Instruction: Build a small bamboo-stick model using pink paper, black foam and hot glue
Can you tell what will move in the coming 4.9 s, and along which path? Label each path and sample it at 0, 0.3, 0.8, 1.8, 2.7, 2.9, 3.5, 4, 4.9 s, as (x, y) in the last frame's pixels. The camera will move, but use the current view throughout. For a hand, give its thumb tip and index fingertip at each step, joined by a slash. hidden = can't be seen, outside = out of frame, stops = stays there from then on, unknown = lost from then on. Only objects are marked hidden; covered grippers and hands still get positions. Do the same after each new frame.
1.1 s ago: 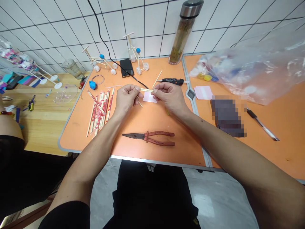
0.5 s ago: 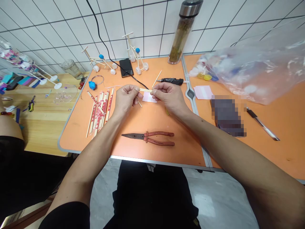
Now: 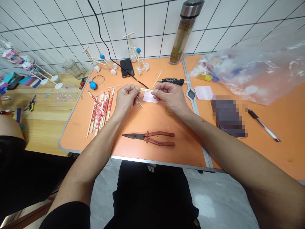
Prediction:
left hand: (143, 84)/(139, 92) (140, 77)/(137, 90) (144, 84)/(139, 93) (149, 95)/(144, 89) (145, 95)/(143, 91) (144, 94)/(142, 91) (146, 96)/(144, 92) (146, 95)/(143, 92) (150, 95)/(145, 90)
right hand: (152, 92)/(154, 92) (152, 92)/(154, 91) (151, 93)/(154, 92) (149, 94)/(153, 92) (150, 93)/(152, 90) (150, 96)/(150, 90) (152, 96)/(148, 94) (150, 97)/(148, 91) (150, 94)/(152, 92)

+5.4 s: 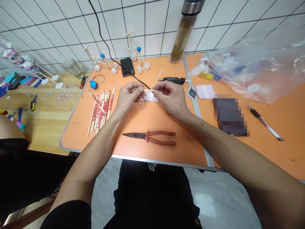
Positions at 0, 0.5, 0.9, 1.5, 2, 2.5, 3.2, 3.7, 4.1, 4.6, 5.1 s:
joined pair of short bamboo sticks: (149, 90) (148, 89) (138, 90) (134, 97) (144, 101) stops
short thin bamboo stick: (144, 104) (144, 104) (144, 104) (144, 104) (141, 104) (150, 104) (150, 104) (139, 87) (135, 90) (132, 92) (130, 91)
left hand: (146, 87)/(143, 88) (143, 88)/(140, 88) (134, 90)/(132, 90) (127, 95)/(127, 96) (136, 106)/(137, 108) (145, 108)/(145, 108) (144, 108)/(145, 108) (137, 92)/(135, 93) (133, 96)/(131, 96) (131, 98)/(131, 98) (129, 97)/(131, 88)
right hand: (153, 92)/(153, 91) (152, 91)/(156, 90) (152, 93)/(155, 90) (155, 100)/(151, 100) (162, 93)/(157, 93) (153, 101)/(149, 101) (152, 105)/(151, 105) (173, 76)/(174, 86) (175, 82)/(172, 83) (169, 90)/(164, 90) (170, 89)/(164, 88)

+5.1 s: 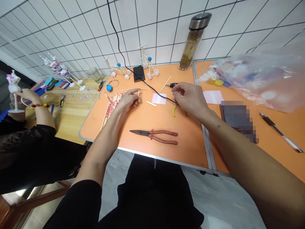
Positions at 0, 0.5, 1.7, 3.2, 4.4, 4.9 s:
pink paper square: (159, 99) (159, 99) (155, 88) (157, 94) (161, 107) (160, 106)
left hand: (138, 99)/(140, 91) (140, 95)/(140, 92) (143, 97)/(145, 92) (157, 96)/(148, 103) (158, 100)/(152, 104) (155, 99)/(151, 103)
right hand: (175, 93)/(170, 92) (171, 96)/(166, 97) (160, 92)/(159, 88) (163, 92)/(163, 94) (156, 101)/(158, 102) (159, 98)/(160, 100)

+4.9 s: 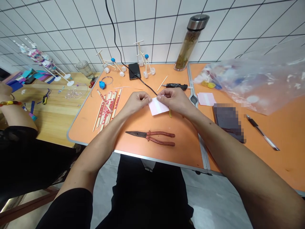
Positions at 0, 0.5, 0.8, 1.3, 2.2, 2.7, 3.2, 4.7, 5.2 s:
pink paper square: (158, 106) (158, 106) (159, 106) (158, 101) (160, 108) (160, 108) (157, 110) (177, 91) (174, 93)
short thin bamboo stick: hidden hidden hidden hidden hidden hidden hidden (137, 95) (139, 89)
left hand: (152, 99)/(149, 103) (151, 99)/(148, 103) (152, 99)/(149, 102) (152, 95)/(148, 100) (159, 102)/(153, 105) (157, 100)/(152, 103) (157, 101)/(153, 104) (143, 84)/(137, 88) (141, 91)/(139, 91)
right hand: (157, 99)/(158, 101) (159, 97)/(160, 99) (159, 96)/(160, 99) (160, 99)/(163, 100) (160, 102)/(162, 103) (160, 103)/(162, 105) (158, 106)/(161, 109) (177, 84)/(180, 90) (173, 88)/(176, 92)

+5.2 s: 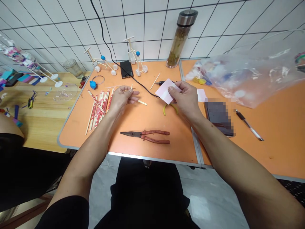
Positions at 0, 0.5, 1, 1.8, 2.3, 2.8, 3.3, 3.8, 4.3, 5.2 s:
pink paper square: (166, 91) (166, 92) (164, 94) (157, 117) stops
short thin bamboo stick: (132, 88) (133, 88) (133, 88) (132, 86) (133, 89) (139, 91) (152, 103) (150, 99) stops
left hand: (134, 90)/(132, 90) (135, 91)/(132, 94) (136, 90)/(133, 94) (133, 90)/(132, 92) (133, 92)/(133, 94) (139, 93)/(137, 96) (154, 104)/(149, 106) (151, 96)/(143, 104) (151, 96)/(144, 105) (154, 93)/(144, 103)
right hand: (165, 86)/(169, 90) (164, 87)/(169, 92) (163, 91)/(167, 94) (154, 110)/(155, 115) (155, 111)/(154, 113) (156, 108)/(156, 109) (154, 102)/(153, 105) stops

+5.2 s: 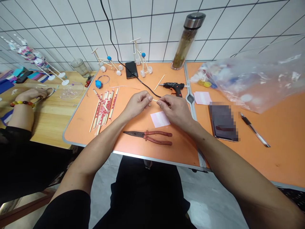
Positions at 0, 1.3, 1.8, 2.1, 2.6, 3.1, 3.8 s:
left hand: (158, 94)/(148, 103) (159, 105)/(152, 107) (157, 95)/(149, 100) (158, 96)/(151, 99) (158, 97)/(150, 99) (158, 95)/(150, 100) (157, 102)/(153, 105)
right hand: (159, 102)/(159, 107) (157, 99)/(161, 100) (159, 101)/(160, 108) (158, 100)/(160, 107) (157, 103)/(160, 105) (158, 102)/(159, 107) (158, 100)/(160, 103)

